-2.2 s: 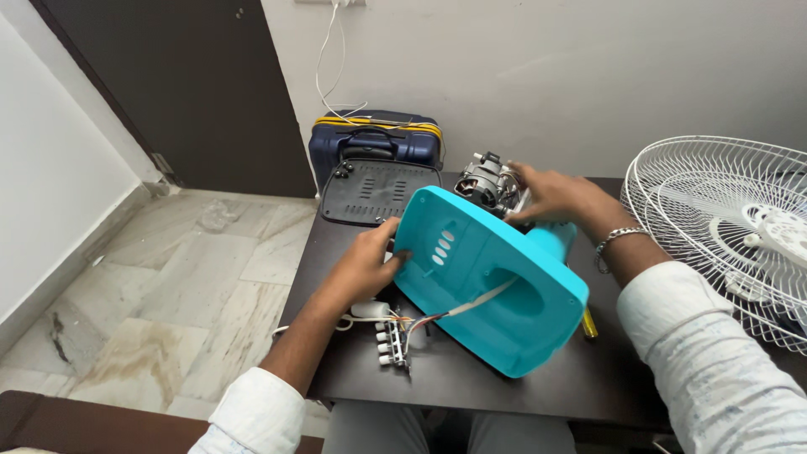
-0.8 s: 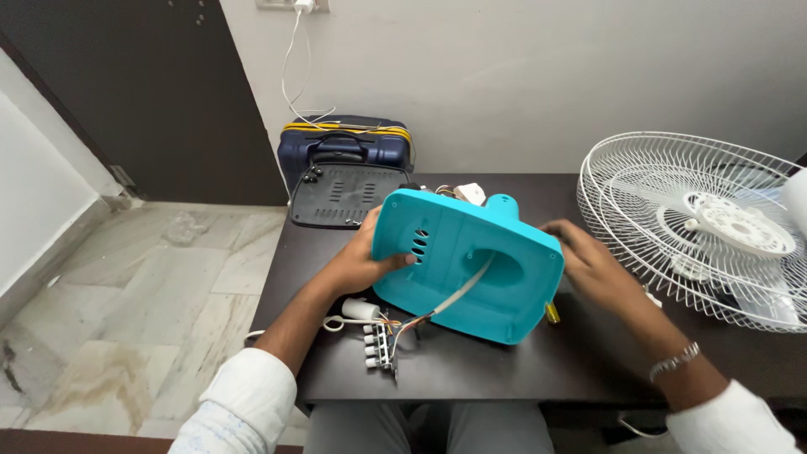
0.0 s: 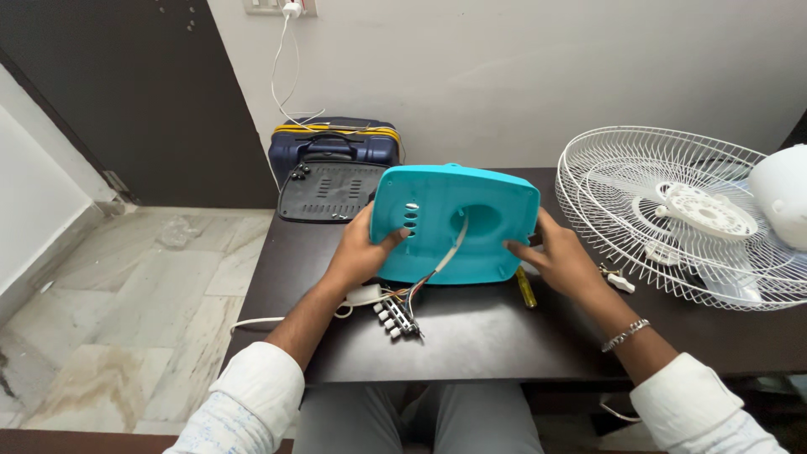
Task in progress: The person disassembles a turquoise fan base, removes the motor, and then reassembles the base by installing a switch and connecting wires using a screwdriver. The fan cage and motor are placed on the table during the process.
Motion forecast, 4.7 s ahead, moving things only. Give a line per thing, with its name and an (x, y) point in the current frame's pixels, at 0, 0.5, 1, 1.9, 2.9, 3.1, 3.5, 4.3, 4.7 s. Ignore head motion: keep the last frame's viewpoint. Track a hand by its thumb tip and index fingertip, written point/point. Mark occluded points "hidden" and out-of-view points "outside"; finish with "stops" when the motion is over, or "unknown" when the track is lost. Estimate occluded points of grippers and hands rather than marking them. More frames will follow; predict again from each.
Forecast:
push-button switch assembly: (397, 317) (397, 317) (397, 317) (397, 317) (397, 317) (397, 317) (402, 303) (451, 297) (476, 299)
white power cord with plug: (258, 322) (258, 322) (258, 322) (216, 376) (300, 353) (283, 332) (295, 296) (338, 300) (317, 292)
white cylindrical capacitor: (363, 295) (363, 295) (363, 295) (363, 295) (363, 295) (363, 295) (363, 295) (414, 281) (436, 289)
left hand: (409, 231)/(397, 205) (409, 231)/(390, 200) (301, 299)/(289, 258) (235, 365)/(226, 368) (332, 271)/(356, 260) (357, 201)/(346, 209) (393, 191)/(391, 179) (340, 341)/(324, 286) (276, 318)/(298, 284)
right hand: (506, 243)/(519, 212) (500, 238)/(520, 210) (500, 231)/(542, 194) (505, 230)/(543, 201) (441, 331)/(441, 308) (432, 332)/(433, 308) (425, 323)/(434, 291) (471, 319)/(459, 286) (494, 320)/(478, 282)

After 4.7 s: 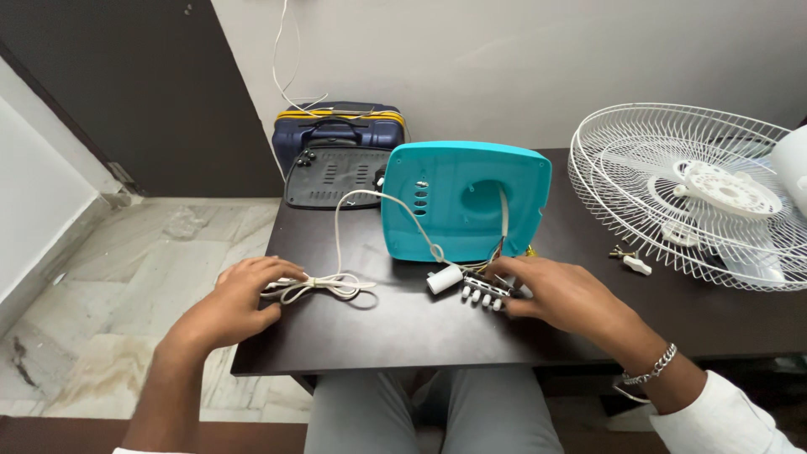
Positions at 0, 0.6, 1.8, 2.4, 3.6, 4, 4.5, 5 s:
push-button switch assembly: (485, 291) (481, 292) (490, 294) (500, 288) (482, 240) (462, 226) (449, 214) (422, 209)
white power cord with plug: (322, 285) (329, 286) (295, 281) stops
white cylindrical capacitor: (444, 279) (444, 279) (455, 278) (465, 258) hidden hidden (439, 250) (431, 246)
left hand: (280, 311)/(302, 276) (351, 243)/(360, 232) (448, 301)/(442, 275) (458, 274)/(452, 250) (484, 266)/(471, 216) (463, 245)/(457, 211) (442, 222)/(431, 190) (405, 216)/(401, 192)
right hand: (503, 310)/(486, 271) (486, 311)/(497, 260) (493, 312)/(501, 259) (503, 295)/(509, 257) (499, 231)/(495, 221) (488, 241)/(493, 209) (470, 267)/(476, 224) (493, 244)/(498, 231)

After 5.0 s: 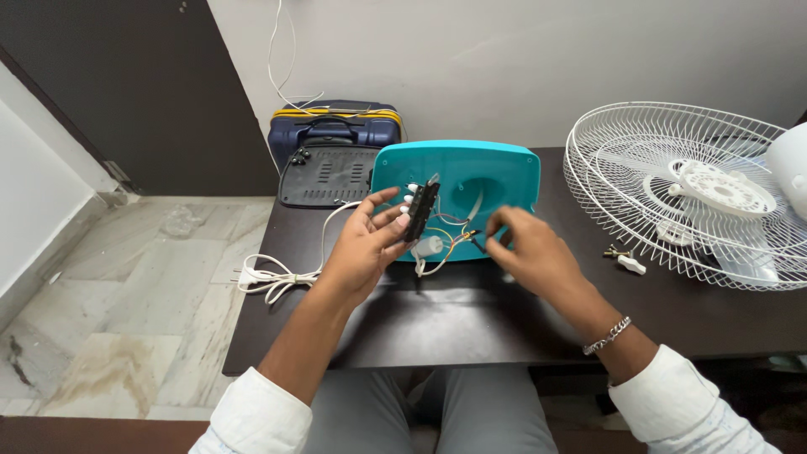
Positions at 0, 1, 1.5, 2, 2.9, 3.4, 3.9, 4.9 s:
push-button switch assembly: (420, 209) (418, 210) (432, 209) (447, 213) (466, 188) (427, 215) (425, 210) (419, 209)
white power cord with plug: (285, 277) (285, 277) (285, 277) (285, 277) (304, 288) (292, 291) stops
white cylindrical capacitor: (429, 247) (484, 236) hidden hidden (480, 244) (467, 250) hidden hidden
left hand: (402, 217)/(398, 193) (407, 217)/(404, 195) (415, 217)/(404, 202) (428, 219)/(406, 196) (425, 322)/(425, 318) (400, 227)/(380, 205) (415, 221)/(397, 176) (418, 226)/(401, 187)
right hand: (490, 244)/(495, 231) (480, 250)/(481, 218) (482, 237)/(484, 207) (444, 237)/(470, 183) (462, 209)/(470, 198) (424, 226)/(443, 220) (420, 221)/(432, 213) (428, 212)/(438, 198)

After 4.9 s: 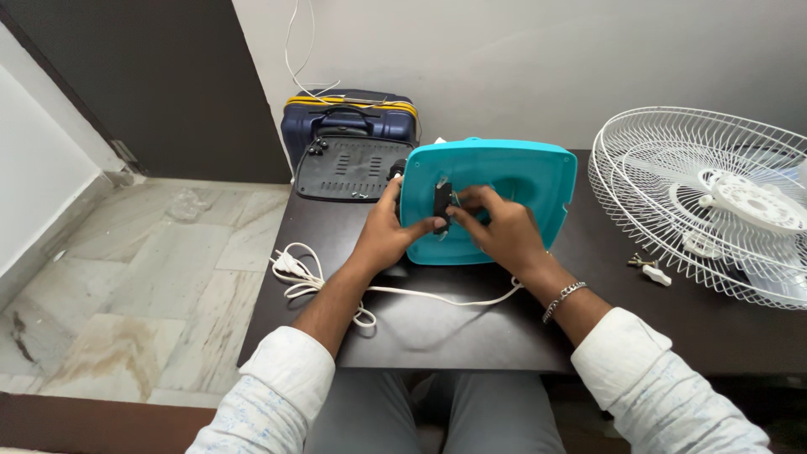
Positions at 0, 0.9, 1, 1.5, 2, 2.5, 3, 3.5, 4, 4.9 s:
right hand: (452, 211)/(463, 196) (447, 222)/(450, 212) (446, 223)/(451, 212) (462, 212)/(466, 205) (451, 226)/(459, 216) (445, 227)/(453, 219) (447, 229)/(450, 221) (476, 214)/(472, 215) (456, 219)/(458, 215) (452, 226)/(457, 221)

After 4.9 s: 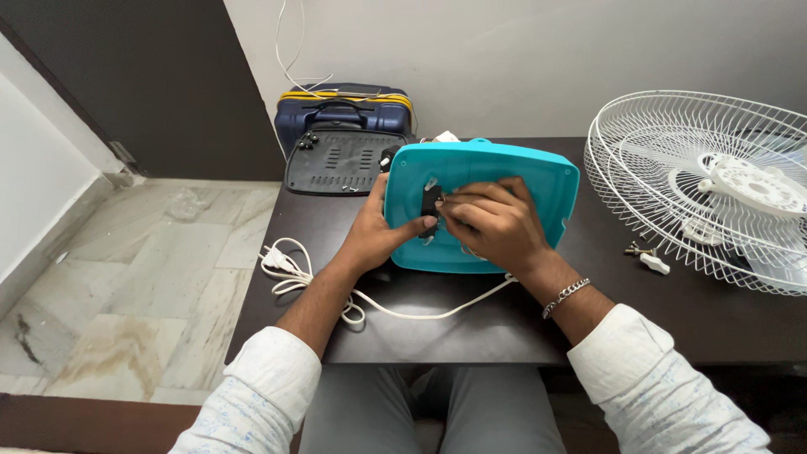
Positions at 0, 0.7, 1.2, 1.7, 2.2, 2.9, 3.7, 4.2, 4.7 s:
left hand: (432, 223)/(412, 177) (431, 224)/(412, 177) (430, 223)/(411, 179) (429, 225)/(408, 185) (430, 227)/(410, 183) (431, 230)/(413, 189) (427, 233)/(407, 196) stops
right hand: (442, 219)/(448, 214) (442, 222)/(447, 217) (442, 220)/(446, 217) (443, 221)/(446, 216) (445, 218)/(449, 208) (446, 220)/(458, 216) (445, 221)/(458, 220) (453, 223)/(465, 218) (492, 243)/(512, 247)

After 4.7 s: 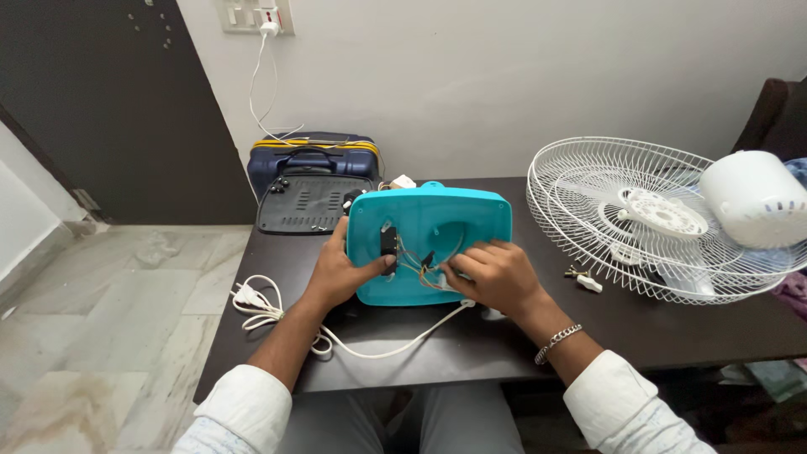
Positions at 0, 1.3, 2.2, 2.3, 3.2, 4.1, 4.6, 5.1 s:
turquoise fan base: (429, 246) (432, 246) (439, 240) (440, 239) (455, 236) (458, 233) (462, 232) (450, 237)
left hand: (392, 262)/(373, 229) (394, 262)/(375, 230) (395, 260)/(377, 213) (396, 260)/(379, 215) (400, 259)/(398, 233) (405, 259)/(399, 230) (408, 260)/(401, 229) (406, 260)/(390, 218)
right hand: (444, 268)/(462, 271) (510, 265)/(518, 261) (313, 203)/(323, 194) (317, 198)/(320, 192) (328, 213)/(324, 216) (325, 221)/(326, 221) (319, 224)/(310, 217) (288, 246)/(276, 239)

